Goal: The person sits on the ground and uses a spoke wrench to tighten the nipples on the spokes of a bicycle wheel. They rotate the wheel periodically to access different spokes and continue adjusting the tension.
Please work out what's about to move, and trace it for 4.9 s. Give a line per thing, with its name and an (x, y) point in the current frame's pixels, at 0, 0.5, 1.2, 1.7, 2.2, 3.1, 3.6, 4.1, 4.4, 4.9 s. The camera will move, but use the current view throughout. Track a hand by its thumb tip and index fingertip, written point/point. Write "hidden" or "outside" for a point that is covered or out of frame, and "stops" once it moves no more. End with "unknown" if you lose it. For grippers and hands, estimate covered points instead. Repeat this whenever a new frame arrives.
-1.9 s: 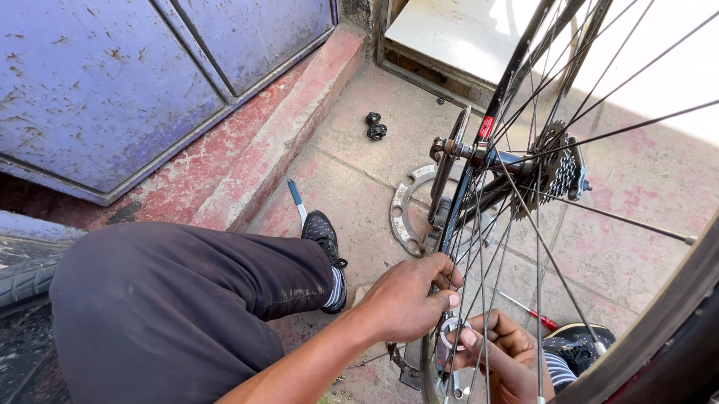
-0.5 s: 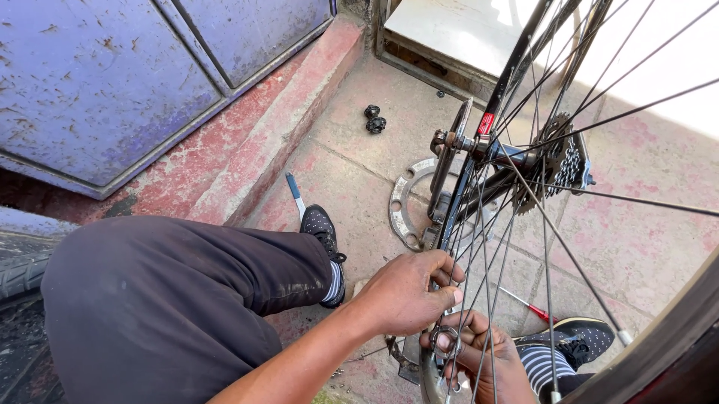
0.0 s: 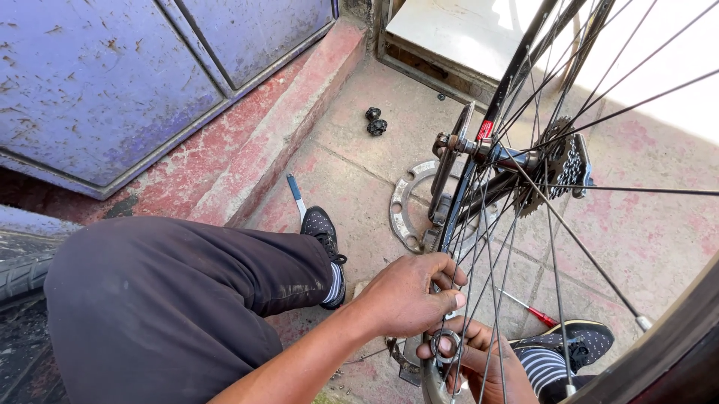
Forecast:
left hand: (452, 300)/(456, 287) (451, 298)/(454, 286) (455, 301)/(457, 287) (458, 303)/(461, 290) (456, 302)/(456, 286) (451, 289)/(459, 286) stops
right hand: (444, 340)/(437, 336) (442, 342)/(431, 327) (462, 349)/(434, 328) (458, 353)/(443, 336) (452, 367)/(437, 333) (448, 353)/(437, 330) stops

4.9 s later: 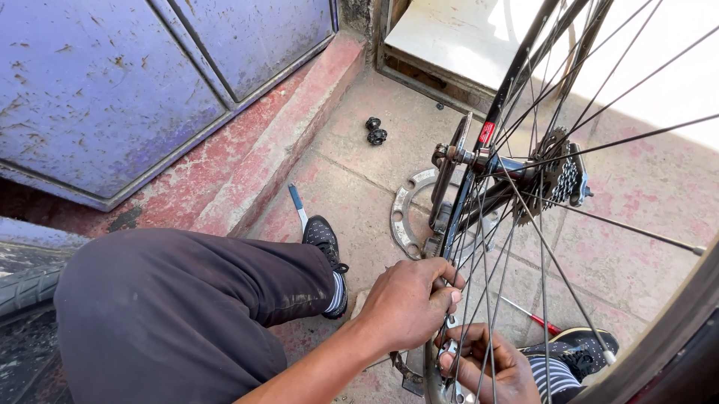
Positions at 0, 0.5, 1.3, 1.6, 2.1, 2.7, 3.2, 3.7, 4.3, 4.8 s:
round silver spoke wrench: (448, 350) (447, 370) (506, 326) (499, 327) (497, 332) (490, 335) (486, 332) (487, 328) stops
left hand: (448, 298)/(455, 295) (450, 299)/(456, 297) (460, 264)/(463, 286) (452, 256)/(451, 277) (447, 254)/(449, 271) (446, 257)/(448, 269) (449, 253)/(438, 261) (462, 255)/(458, 290) (448, 243)/(455, 274) (442, 242)/(448, 268)
right hand: (446, 364)/(447, 340) (457, 381)/(464, 374) (507, 335)/(517, 321) (501, 337)/(512, 318) (496, 346)/(511, 317) (485, 347)/(503, 316) (496, 330)/(492, 327) (497, 326)/(492, 327) (493, 327)/(487, 328) (489, 327)/(487, 324)

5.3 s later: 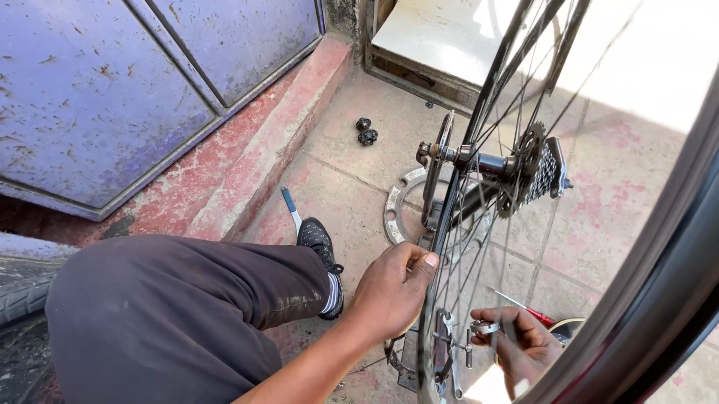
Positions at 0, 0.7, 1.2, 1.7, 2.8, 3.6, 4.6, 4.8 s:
black spoked bicycle wheel: (491, 164) (495, 167) (497, 168) (505, 171) (499, 170) stops
round silver spoke wrench: (484, 328) (495, 327) (567, 311) hidden (527, 313) hidden hidden hidden
left hand: (429, 259)/(426, 267) (456, 275)/(437, 259) (447, 259)/(447, 263) (439, 259)/(430, 263) (437, 258)/(433, 268) (439, 254)/(446, 273) (451, 266)/(460, 292) (445, 260)/(445, 275)
right hand: (491, 333)/(485, 317) (499, 324)/(501, 309) (661, 397)/(647, 370) outside/(646, 399) (631, 362)/(621, 347) (622, 336)/(603, 314) (548, 326)/(547, 303) (542, 324)/(538, 302)

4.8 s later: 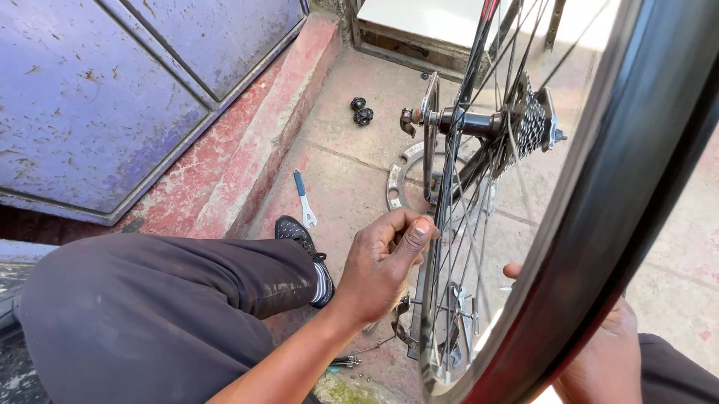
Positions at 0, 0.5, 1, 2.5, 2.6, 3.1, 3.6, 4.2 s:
left hand: (429, 225)/(434, 243) (430, 225)/(437, 246) (434, 241)/(449, 221) (430, 231)/(427, 235) (429, 231)/(427, 236) (430, 232)/(428, 240) (431, 232)/(430, 244) (450, 243)/(444, 241)
right hand: (543, 285)/(538, 263) (527, 290)/(522, 270) (532, 288)/(522, 275) (524, 296)/(515, 290) (524, 295)/(516, 290) (525, 299)/(517, 287) (513, 294)/(507, 279) (516, 298)/(503, 278)

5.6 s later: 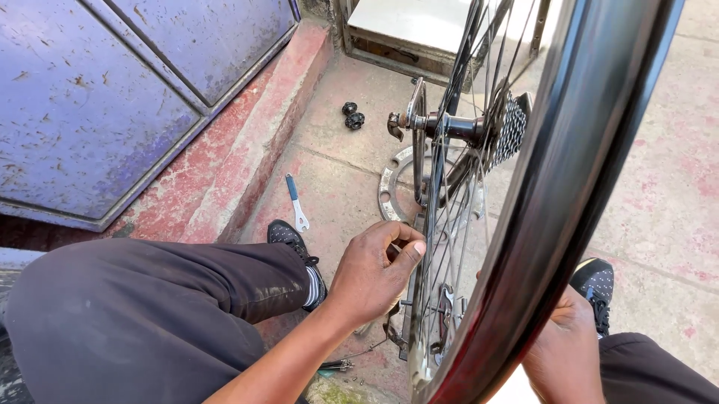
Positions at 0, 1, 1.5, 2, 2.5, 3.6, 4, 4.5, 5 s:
left hand: (418, 250)/(418, 248) (427, 263)/(422, 243) (433, 266)/(435, 268) (421, 259)/(423, 248) (432, 264)/(434, 275) (421, 258)/(422, 244) (425, 253)/(422, 237) (427, 258)/(424, 228) (424, 260)/(424, 229)
right hand: (501, 298)/(493, 284) (507, 300)/(500, 296) (507, 299)/(498, 302) (494, 300)/(487, 280) (578, 283)/(587, 259) (521, 293)/(516, 299) (515, 287)/(506, 282) (500, 291)/(493, 272) (495, 301)/(492, 275)

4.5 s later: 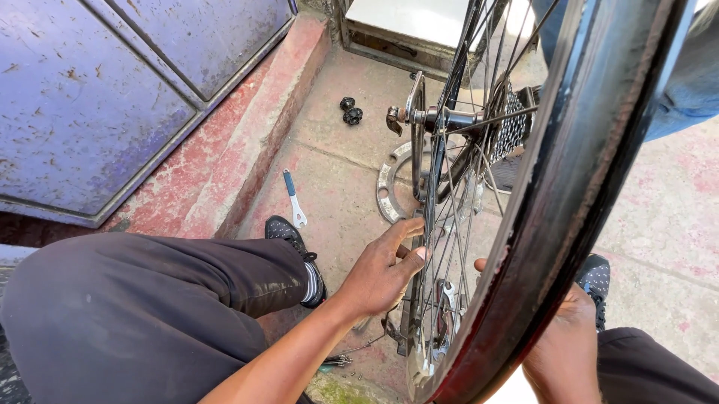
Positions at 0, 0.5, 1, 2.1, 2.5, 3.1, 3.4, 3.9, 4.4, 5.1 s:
black spoked bicycle wheel: (462, 121) (462, 121) (460, 120) (468, 130) (462, 129) (477, 129) (473, 129) (446, 138) (468, 128) (472, 129)
round silver spoke wrench: hidden hidden (478, 279) (497, 274) (496, 270) (493, 271) (505, 276) (516, 290) (489, 283) (433, 302)
left hand: (425, 252)/(422, 223) (422, 254)/(422, 224) (421, 257)/(421, 221) (446, 278)/(434, 249) (437, 278)/(427, 250) (435, 272)/(423, 241) (433, 272)/(421, 243) (397, 239)/(406, 218) (402, 244)/(408, 240) (407, 270)/(418, 280)
right hand: (498, 285)/(491, 266) (493, 295)/(490, 269) (489, 292)/(496, 262) (495, 272)/(502, 254) (531, 262)/(504, 251) (513, 265)/(500, 253) (517, 273)/(509, 262) (525, 314)/(524, 273) (491, 282)/(493, 267) (436, 300)/(436, 293)

